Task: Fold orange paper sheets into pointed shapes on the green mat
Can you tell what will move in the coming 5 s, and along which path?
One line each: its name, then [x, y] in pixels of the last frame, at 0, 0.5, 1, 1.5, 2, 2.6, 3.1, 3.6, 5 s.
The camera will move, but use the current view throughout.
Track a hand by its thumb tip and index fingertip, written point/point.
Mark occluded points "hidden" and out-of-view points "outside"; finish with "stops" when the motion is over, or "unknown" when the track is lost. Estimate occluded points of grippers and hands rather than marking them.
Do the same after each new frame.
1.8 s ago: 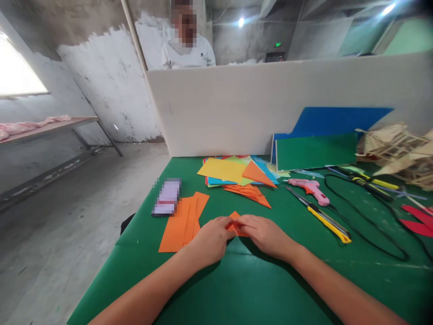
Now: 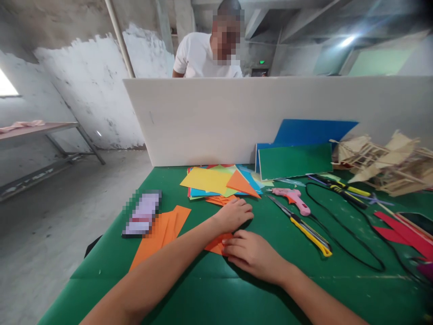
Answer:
small folded orange paper piece: [219, 245] [245, 217] [236, 217] [231, 213] hidden hidden hidden hidden hidden
creased orange square paper sheet: [240, 183] [240, 183] [240, 184] [243, 182] [233, 191] [209, 228] [215, 239] [226, 233] [219, 240]
left hand: [248, 218]/[251, 218] [245, 213]/[252, 211] [253, 240]/[255, 228] [247, 237]/[243, 223] [244, 234]/[237, 213] [215, 224]/[195, 202] [223, 242]/[199, 209] [210, 241]/[202, 212] [208, 236]/[209, 221]
right hand: [228, 257]/[222, 254] [248, 223]/[244, 224] [255, 209]/[254, 199] [258, 206]/[257, 194] [266, 209]/[260, 203] [233, 245]/[226, 228] [223, 247]/[221, 239] [244, 221]/[245, 206] [233, 248]/[224, 244]

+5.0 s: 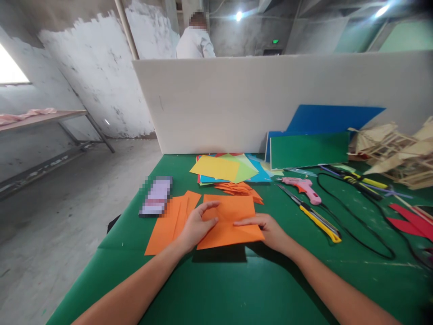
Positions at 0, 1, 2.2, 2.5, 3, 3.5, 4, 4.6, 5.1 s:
creased orange square paper sheet: [229, 221] [234, 221] [240, 226] [241, 230] [242, 233] [231, 228] stops
left hand: [219, 218]/[219, 204] [231, 219]/[227, 216] [230, 222]/[226, 218] [231, 225]/[236, 218] [234, 228]/[237, 217] [223, 223]/[226, 209] [221, 224]/[224, 212] [219, 223]/[224, 219] [224, 231]/[227, 226]
right hand: [243, 229]/[234, 226] [244, 221]/[236, 211] [241, 223]/[234, 219] [243, 219]/[236, 215] [244, 216]/[238, 213] [240, 221]/[237, 204] [233, 237]/[222, 227] stops

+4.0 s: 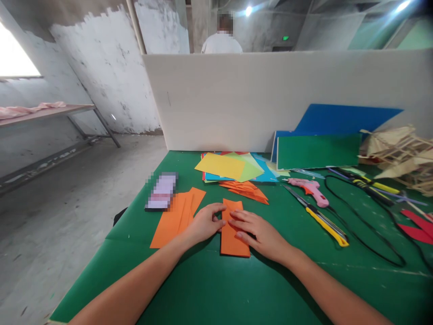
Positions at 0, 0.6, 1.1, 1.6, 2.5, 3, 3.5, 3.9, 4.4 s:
left hand: [224, 221]/[228, 209] [223, 220]/[228, 217] [227, 228]/[231, 224] [230, 239]/[231, 227] [228, 238]/[231, 219] stops
right hand: [237, 234]/[226, 224] [237, 235]/[226, 225] [236, 237]/[226, 224] [235, 238]/[226, 224] [243, 257]/[248, 235] [242, 249]/[240, 211] [245, 232]/[240, 214] [251, 248]/[267, 257] [246, 209]/[243, 201]

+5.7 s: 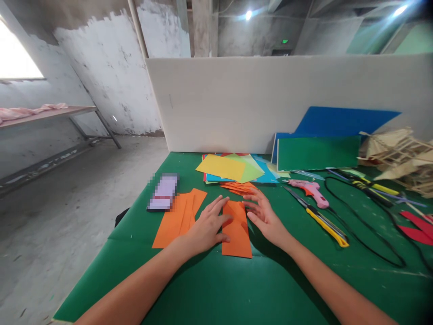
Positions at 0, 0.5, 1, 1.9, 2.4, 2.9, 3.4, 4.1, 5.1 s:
creased orange square paper sheet: [235, 229] [236, 230] [236, 219] [242, 235] [248, 234] [249, 232] [249, 233] [249, 232] [244, 231]
left hand: [228, 240]/[232, 225] [230, 241]/[235, 222] [237, 224]/[232, 210] [238, 220]/[237, 219] [243, 225]/[238, 216] [243, 225]/[237, 222] [244, 226]/[237, 223] [243, 223]/[236, 224] [239, 218]/[231, 222]
right hand: [249, 211]/[250, 190] [246, 216]/[245, 199] [247, 220]/[238, 217] [245, 222]/[254, 230] [247, 217]/[252, 219] [244, 221]/[247, 220] [245, 220]/[250, 224] [245, 220]/[251, 224] [251, 213]/[251, 218]

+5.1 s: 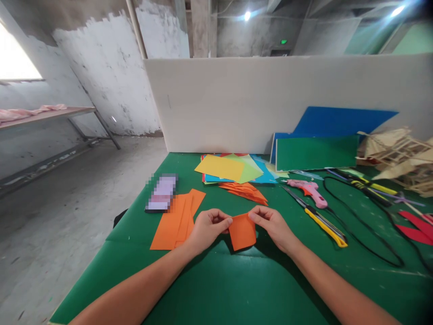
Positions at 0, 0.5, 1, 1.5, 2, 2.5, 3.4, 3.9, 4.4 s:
creased orange square paper sheet: [242, 232] [242, 232] [237, 229] [236, 231] [236, 233] [235, 233] [234, 219] [237, 222] [235, 228]
left hand: [237, 219]/[230, 223] [236, 217]/[227, 222] [229, 217]/[224, 223] [223, 221]/[232, 225] [229, 227]/[236, 229] [229, 228]/[236, 229] [238, 238]/[230, 201] [234, 225]/[231, 205] [224, 221]/[228, 213]
right hand: [249, 213]/[250, 219] [248, 213]/[253, 223] [243, 217]/[247, 222] [242, 219]/[245, 224] [242, 226]/[248, 221] [246, 248]/[258, 238] [247, 227]/[246, 220] [243, 235]/[244, 211] [245, 233]/[237, 213]

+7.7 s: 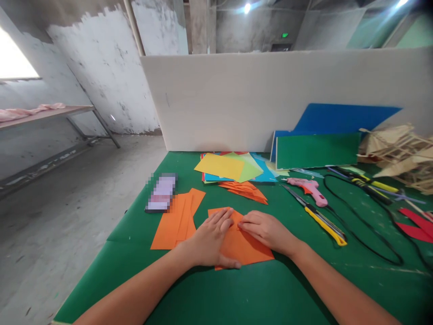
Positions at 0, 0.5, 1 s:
left hand: [243, 271]/[236, 226] [243, 270]/[235, 224] [243, 271]/[237, 217]

